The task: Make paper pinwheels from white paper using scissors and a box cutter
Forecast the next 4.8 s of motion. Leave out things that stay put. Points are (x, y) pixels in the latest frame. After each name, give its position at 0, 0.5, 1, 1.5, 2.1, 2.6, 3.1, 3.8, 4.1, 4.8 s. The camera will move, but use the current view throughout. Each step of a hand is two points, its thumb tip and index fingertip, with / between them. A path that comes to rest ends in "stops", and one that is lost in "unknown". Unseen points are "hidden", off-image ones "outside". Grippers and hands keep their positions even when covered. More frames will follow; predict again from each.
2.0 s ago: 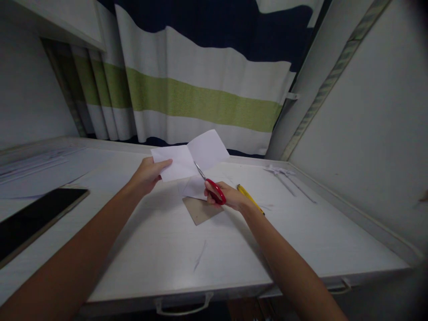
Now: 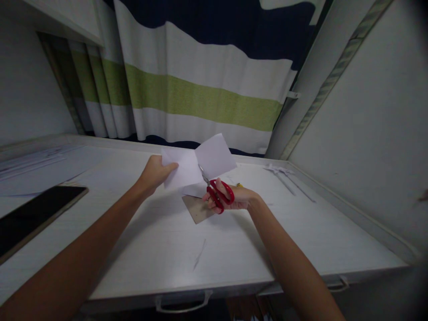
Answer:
creased white paper sheet: (196, 163) (196, 162) (198, 164) (197, 164) (195, 164) (194, 164) (194, 164) (193, 166) (196, 167) (176, 154)
left hand: (179, 166)/(179, 164) (180, 167)/(180, 165) (183, 168)/(183, 164) (183, 168)/(183, 162) (182, 168)/(183, 162) (182, 168)/(184, 163) (183, 167)/(184, 162) (182, 165)/(182, 163) (178, 164)/(175, 168) (160, 151)/(157, 159)
right hand: (215, 178)/(204, 200) (217, 177)/(205, 198) (220, 173)/(205, 198) (219, 171)/(204, 196) (217, 174)/(207, 195) (213, 177)/(210, 195) (213, 177)/(211, 194) (213, 178)/(212, 195) (213, 186)/(206, 197) (204, 192)/(209, 197)

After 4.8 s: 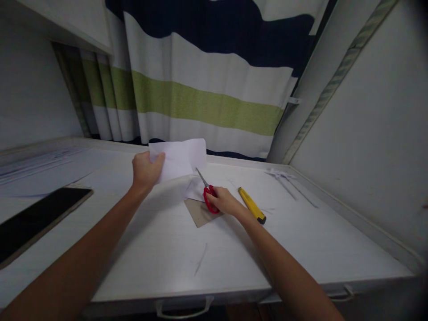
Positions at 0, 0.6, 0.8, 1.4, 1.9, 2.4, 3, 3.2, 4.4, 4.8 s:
red-handled scissors: (208, 192) (215, 176) (214, 179) (211, 190) (213, 191) (214, 191) (221, 185) stops
creased white paper sheet: (179, 158) (182, 163) (190, 165) (193, 167) (183, 171) (188, 170) (197, 177) stops
left hand: (164, 155)/(161, 163) (169, 158)/(164, 168) (173, 159)/(170, 168) (174, 160)/(170, 169) (181, 164)/(177, 169) (178, 164)/(176, 165) (192, 171)/(191, 169) (191, 171)/(191, 169) (188, 171)/(184, 175) (189, 171)/(183, 177)
right hand: (206, 195)/(210, 200) (213, 186)/(215, 175) (208, 189)/(214, 179) (207, 185)/(202, 197) (215, 178)/(201, 200) (225, 175)/(206, 201) (229, 170)/(210, 195) (229, 170)/(209, 195) (223, 173)/(215, 192) (220, 176)/(216, 194)

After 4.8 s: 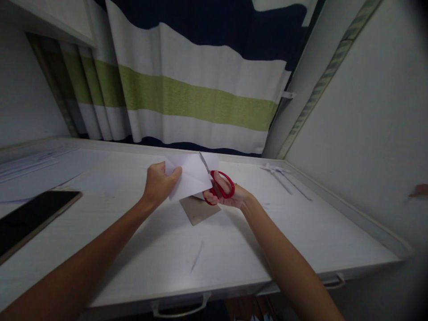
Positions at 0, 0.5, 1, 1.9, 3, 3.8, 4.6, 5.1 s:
red-handled scissors: (215, 181) (215, 180) (216, 181) (221, 178) (218, 184) (230, 166) (230, 167) (227, 169)
creased white paper sheet: (190, 175) (192, 174) (193, 175) (181, 173) (187, 193) (175, 198) stops
folded white paper sheet: (198, 196) (198, 196) (198, 196) (198, 196) (198, 196) (211, 162) (206, 165) (204, 170)
left hand: (182, 169)/(176, 176) (182, 169)/(176, 177) (182, 169)/(175, 178) (171, 167)/(167, 169) (193, 211)/(194, 187) (194, 194)/(192, 170) (190, 171)/(193, 169) (189, 173)/(195, 177)
right hand: (213, 173)/(210, 191) (213, 173)/(215, 198) (212, 173)/(216, 197) (214, 172)/(214, 182) (211, 183)/(213, 188) (227, 169)/(227, 164) (220, 170)/(224, 167) (216, 171)/(221, 169)

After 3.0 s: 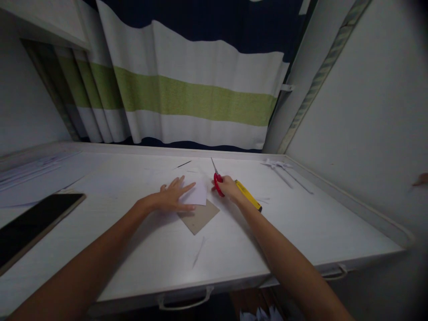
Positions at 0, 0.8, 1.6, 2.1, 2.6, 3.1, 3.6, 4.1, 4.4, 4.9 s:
red-handled scissors: (217, 180) (229, 162) (228, 163) (226, 165) (221, 168) (219, 168) (221, 167) (221, 166) (209, 174) (213, 172)
creased white paper sheet: (185, 190) (173, 190) stops
folded white paper sheet: (201, 195) (207, 158) (202, 162) (200, 166) (195, 175) (194, 176) (194, 175) (182, 173) (173, 168) (194, 171)
left hand: (194, 208)/(194, 184) (193, 191)/(191, 167) (188, 169)/(191, 167) (188, 171)/(194, 175) (177, 161)/(187, 168) (177, 158)/(185, 164) (179, 161)/(179, 157) (180, 171)/(178, 180) (169, 168)/(168, 163) (183, 172)/(183, 166)
right hand: (211, 180)/(213, 184) (225, 165)/(226, 160) (219, 167)/(223, 163) (215, 167)/(220, 166) (212, 172)/(215, 169) (213, 173)/(214, 170) (214, 171)/(215, 169) (210, 168)/(212, 164) (197, 179)/(204, 175) (210, 176)/(211, 173)

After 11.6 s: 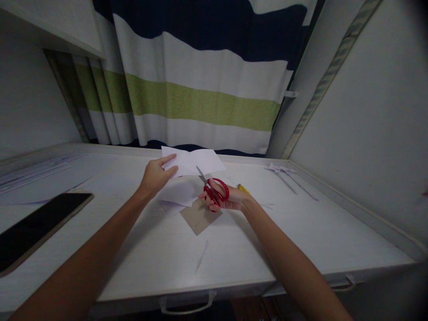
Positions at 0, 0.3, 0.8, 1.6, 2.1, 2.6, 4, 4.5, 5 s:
folded white paper sheet: (191, 161) (190, 161) (190, 161) (190, 159) (189, 159) (190, 157) (186, 159) (193, 164) (199, 166)
left hand: (178, 167)/(174, 156) (178, 167)/(174, 155) (178, 166)/(174, 154) (177, 165)/(174, 153) (177, 166)/(174, 152) (178, 168)/(177, 151) (174, 169)/(173, 154) (179, 172)/(180, 156) (185, 173)/(185, 159)
right hand: (209, 180)/(200, 198) (210, 179)/(202, 197) (209, 179)/(206, 195) (209, 180)/(211, 194) (209, 181)/(211, 194) (210, 182)/(211, 195) (204, 188)/(204, 192) (214, 177)/(204, 199) (217, 174)/(206, 195)

